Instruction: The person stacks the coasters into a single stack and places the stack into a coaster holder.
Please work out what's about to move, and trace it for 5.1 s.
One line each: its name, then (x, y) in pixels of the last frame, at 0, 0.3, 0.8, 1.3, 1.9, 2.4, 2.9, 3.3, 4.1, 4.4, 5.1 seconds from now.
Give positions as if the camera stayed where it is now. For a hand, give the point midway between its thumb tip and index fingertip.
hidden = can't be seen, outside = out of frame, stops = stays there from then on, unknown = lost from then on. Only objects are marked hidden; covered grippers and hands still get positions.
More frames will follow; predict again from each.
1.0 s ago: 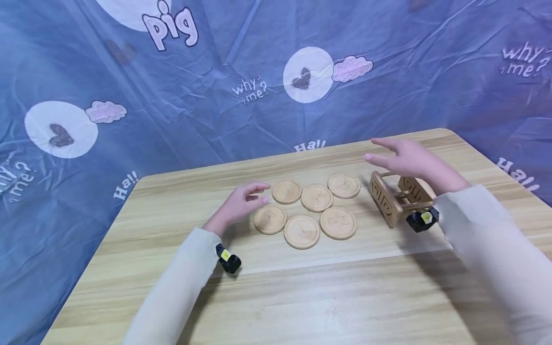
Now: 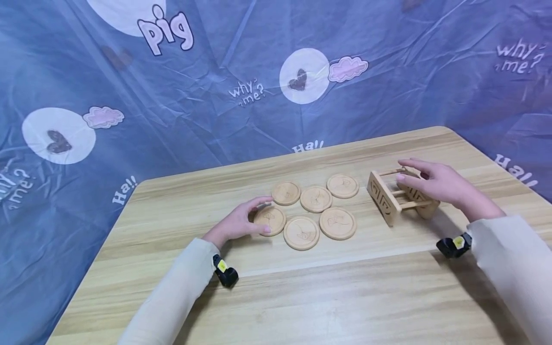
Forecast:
round wooden coaster: (269, 221) (269, 221) (271, 221) (271, 221) (270, 221) (270, 222) (272, 216) (272, 213) (290, 220) (297, 224) (301, 228)
left hand: (277, 216) (279, 219) (282, 223) (283, 224) (282, 223) (282, 224) (283, 216) (281, 210) (298, 215) (305, 221) (311, 225)
right hand: (406, 168) (412, 173) (415, 175) (419, 171) stops

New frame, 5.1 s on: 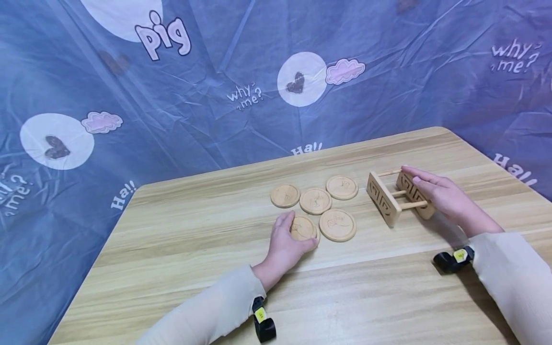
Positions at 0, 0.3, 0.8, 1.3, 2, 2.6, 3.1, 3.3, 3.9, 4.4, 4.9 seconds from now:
left hand: (311, 227) (311, 227) (312, 229) (312, 230) (309, 219) (285, 190) (289, 186) (289, 188) (293, 190) stops

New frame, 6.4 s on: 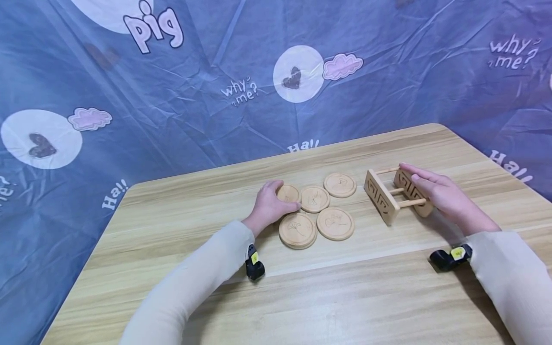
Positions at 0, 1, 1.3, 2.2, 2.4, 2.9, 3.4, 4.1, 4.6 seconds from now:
round wooden coaster: (287, 196) (294, 209) (297, 216) (299, 225) (299, 225) (299, 226) (294, 229) stops
left hand: (296, 193) (304, 207) (308, 213) (310, 222) (310, 223) (310, 224) (316, 208) (353, 214) (354, 215)

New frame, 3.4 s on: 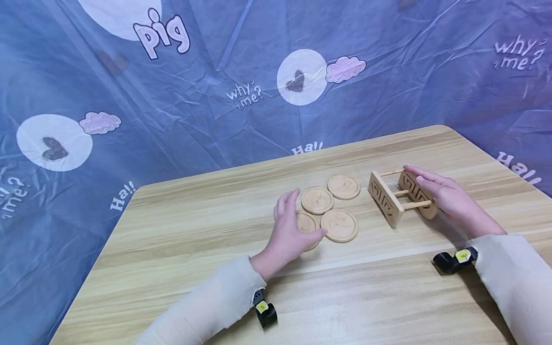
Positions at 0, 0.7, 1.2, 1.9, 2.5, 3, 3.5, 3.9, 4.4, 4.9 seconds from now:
round wooden coaster: (339, 225) (339, 225) (339, 225) (351, 227) (356, 232) (357, 228) (344, 223) (327, 221) (309, 220) (305, 220)
left hand: (319, 209) (357, 215) (358, 216) (362, 224) (370, 233) (372, 228) (359, 223) (341, 220) (321, 219) (316, 221)

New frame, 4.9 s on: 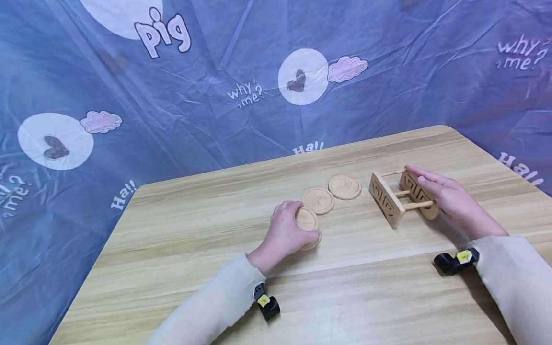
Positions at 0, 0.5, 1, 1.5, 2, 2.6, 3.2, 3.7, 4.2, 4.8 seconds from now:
left hand: (316, 221) (316, 223) (315, 223) (316, 223) (314, 213) (305, 178) (312, 189) (329, 198) stops

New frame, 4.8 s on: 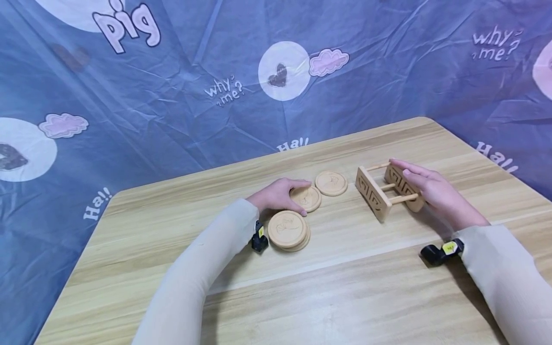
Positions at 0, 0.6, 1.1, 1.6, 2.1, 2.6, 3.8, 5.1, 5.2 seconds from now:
round wooden coaster: (305, 198) (298, 189) (290, 186) (278, 188) (275, 198) (275, 210) (286, 226) (280, 226) (279, 226)
left hand: (315, 199) (308, 189) (298, 185) (285, 186) (281, 196) (282, 208) (295, 226) (326, 175) (337, 170)

